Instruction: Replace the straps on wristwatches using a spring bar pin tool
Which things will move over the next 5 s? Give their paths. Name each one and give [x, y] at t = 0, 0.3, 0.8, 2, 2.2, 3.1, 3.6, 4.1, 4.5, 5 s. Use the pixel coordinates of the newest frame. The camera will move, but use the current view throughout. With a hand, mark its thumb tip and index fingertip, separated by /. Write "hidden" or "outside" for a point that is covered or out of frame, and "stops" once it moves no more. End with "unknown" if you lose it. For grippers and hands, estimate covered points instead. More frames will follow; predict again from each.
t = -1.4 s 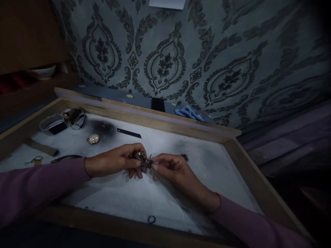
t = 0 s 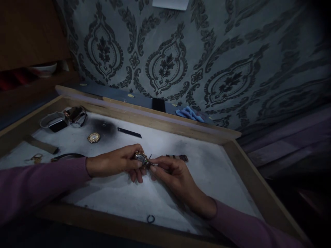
olive watch strap: [148, 167] [147, 169] [148, 171] [160, 185] [161, 185] [160, 186] stops
left hand: [147, 164]/[143, 162] [147, 173]/[144, 166] [148, 173]/[145, 170] [148, 172]/[142, 174] [148, 171]/[142, 174] [147, 173]/[142, 174] stops
right hand: [149, 168]/[144, 164] [149, 170]/[143, 167] [148, 171]/[154, 176] [150, 167]/[151, 167] [155, 164]/[153, 162] [154, 163]/[154, 174] [153, 163]/[154, 173] [152, 162]/[154, 174] [151, 163]/[153, 173] [151, 164]/[151, 174]

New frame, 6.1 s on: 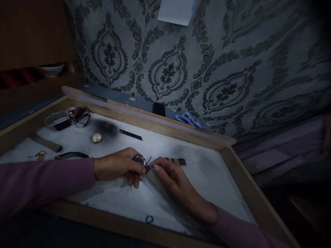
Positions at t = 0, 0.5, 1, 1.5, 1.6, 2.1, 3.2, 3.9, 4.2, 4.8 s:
thin metal spring bar tool: [150, 169] [150, 170] [149, 171] [149, 172] [149, 172] [148, 173] [147, 173] [156, 174] stops
right hand: [153, 164]/[148, 173] [152, 166]/[148, 175] [153, 168]/[149, 178] [152, 168]/[146, 176] [152, 168]/[146, 176] [152, 170]/[145, 178] [151, 171]/[144, 177] [144, 177]/[146, 182] [143, 180]/[148, 185] [143, 179]/[148, 182]

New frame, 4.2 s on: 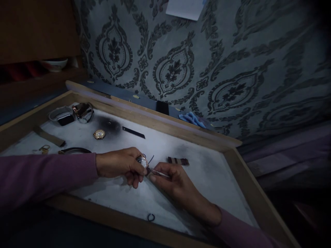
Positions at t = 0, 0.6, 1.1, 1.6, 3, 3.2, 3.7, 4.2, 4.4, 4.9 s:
round metal watch case: [142, 161] [142, 161] [142, 162] [143, 163] [145, 159] [144, 158] [143, 156] stops
olive watch strap: [162, 191] [163, 192] [164, 192] [165, 193] [170, 197] [169, 197] [165, 188] stops
thin metal spring bar tool: [159, 173] [160, 172] [159, 171] [159, 172] [162, 173] [161, 172] [156, 163] [158, 162] [159, 165] [157, 168]
left hand: [151, 175]/[145, 174] [150, 175]/[144, 175] [152, 177]/[145, 173] [153, 178]/[146, 174] [153, 175]/[150, 165] [153, 173]/[149, 165] stops
right hand: [146, 178]/[150, 183] [146, 177]/[151, 181] [148, 174]/[149, 180] [147, 174]/[148, 182] [151, 176]/[154, 182] [150, 177]/[153, 181] [156, 163]/[156, 170] [156, 166]/[153, 167] [156, 165]/[153, 170] [153, 167]/[152, 174]

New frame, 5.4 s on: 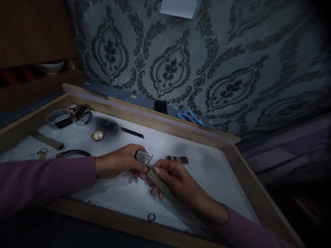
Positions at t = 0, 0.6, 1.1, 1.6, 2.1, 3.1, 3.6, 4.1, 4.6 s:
olive watch strap: [163, 186] [163, 186] [162, 186] [163, 187] [166, 183] [164, 180] [164, 178] [161, 176] [159, 173]
thin metal spring bar tool: [152, 167] [151, 168] [151, 167] [151, 167] hidden hidden hidden hidden [158, 165]
right hand: [151, 167]/[148, 177] [150, 167]/[149, 176] [149, 167]/[148, 177] [150, 169]/[150, 177] [156, 164]/[153, 162] [157, 165]/[153, 161] [157, 165]/[153, 161] [158, 166]/[153, 163] [159, 168]/[150, 168]

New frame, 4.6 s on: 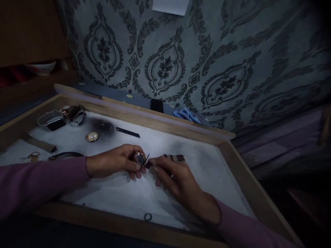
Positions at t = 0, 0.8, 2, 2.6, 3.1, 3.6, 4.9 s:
left hand: [145, 170]/[145, 164] [149, 173]/[145, 170] [151, 168]/[141, 173] [149, 167]/[143, 172] stops
right hand: [154, 167]/[145, 167] [150, 169]/[142, 167] [151, 170]/[140, 168] [151, 170]/[146, 164] [152, 166]/[152, 172] [151, 165]/[147, 168] [152, 163]/[146, 172]

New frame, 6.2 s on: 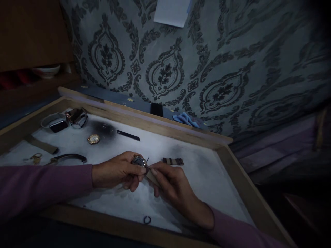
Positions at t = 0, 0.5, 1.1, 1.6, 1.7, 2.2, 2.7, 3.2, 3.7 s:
round metal watch case: [139, 161] [138, 162] [138, 161] [138, 160] [138, 160] [139, 161] [140, 162] [141, 159] [141, 154]
olive watch strap: [154, 179] [153, 179] [153, 180] [153, 179] [154, 180] [149, 174] [150, 174] [152, 171] [153, 172]
thin metal spring bar tool: [149, 169] [148, 169] [148, 169] [148, 167] [149, 167] [149, 167] [151, 165] [152, 165] [157, 165]
left hand: [151, 170]/[143, 175] [151, 171]/[142, 176] [149, 172]/[142, 175] [148, 170]/[141, 173] [148, 170]/[141, 174] [150, 170]/[142, 174] [152, 163]/[145, 172] [151, 157]/[144, 169] [152, 152]/[143, 162]
right hand: [151, 169]/[144, 178] [151, 171]/[144, 179] [151, 170]/[145, 179] [151, 168]/[147, 176] [151, 167]/[147, 176] [145, 170]/[149, 177] [148, 167]/[151, 175] [148, 167]/[152, 174] [150, 165]/[153, 169]

